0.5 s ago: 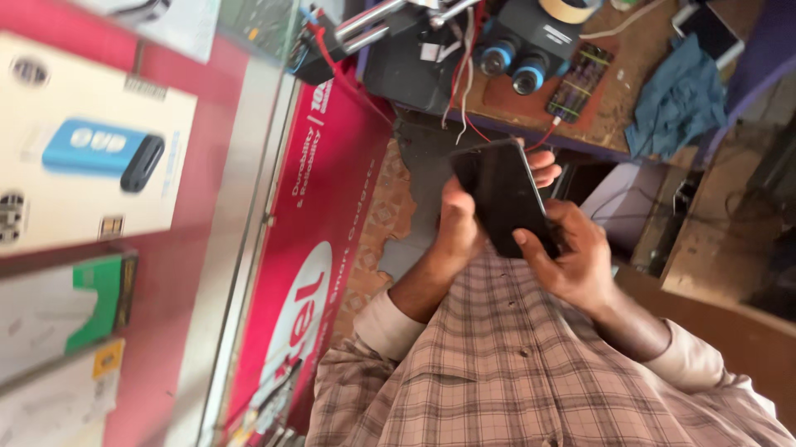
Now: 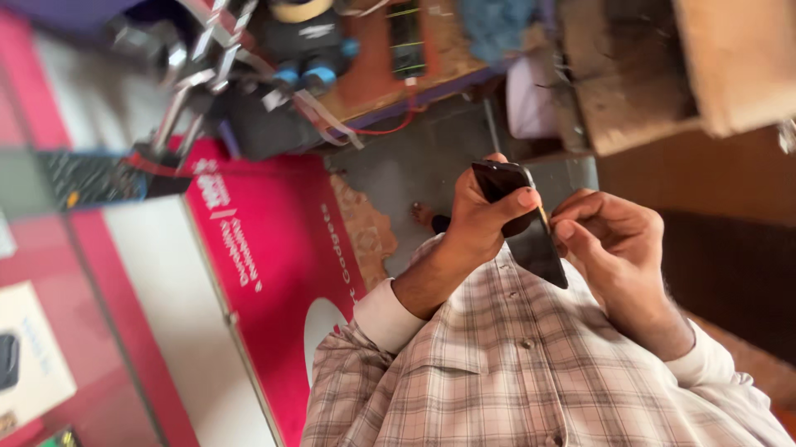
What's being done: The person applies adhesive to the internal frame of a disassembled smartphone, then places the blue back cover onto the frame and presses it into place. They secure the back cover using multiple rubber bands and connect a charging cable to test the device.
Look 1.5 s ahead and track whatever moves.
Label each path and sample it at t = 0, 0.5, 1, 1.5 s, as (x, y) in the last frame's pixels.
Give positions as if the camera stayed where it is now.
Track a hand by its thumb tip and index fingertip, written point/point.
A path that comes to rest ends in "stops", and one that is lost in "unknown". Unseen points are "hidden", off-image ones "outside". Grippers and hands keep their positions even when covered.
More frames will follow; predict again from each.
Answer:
black smartphone: (521, 223) (612, 261) (605, 257) (599, 257)
left hand: (529, 192)/(509, 183) (648, 233)/(621, 220) (649, 229)/(633, 217) (637, 233)/(620, 225)
right hand: (563, 221)/(562, 226) (645, 267)/(646, 277) (636, 265)/(627, 277) (627, 278)/(608, 275)

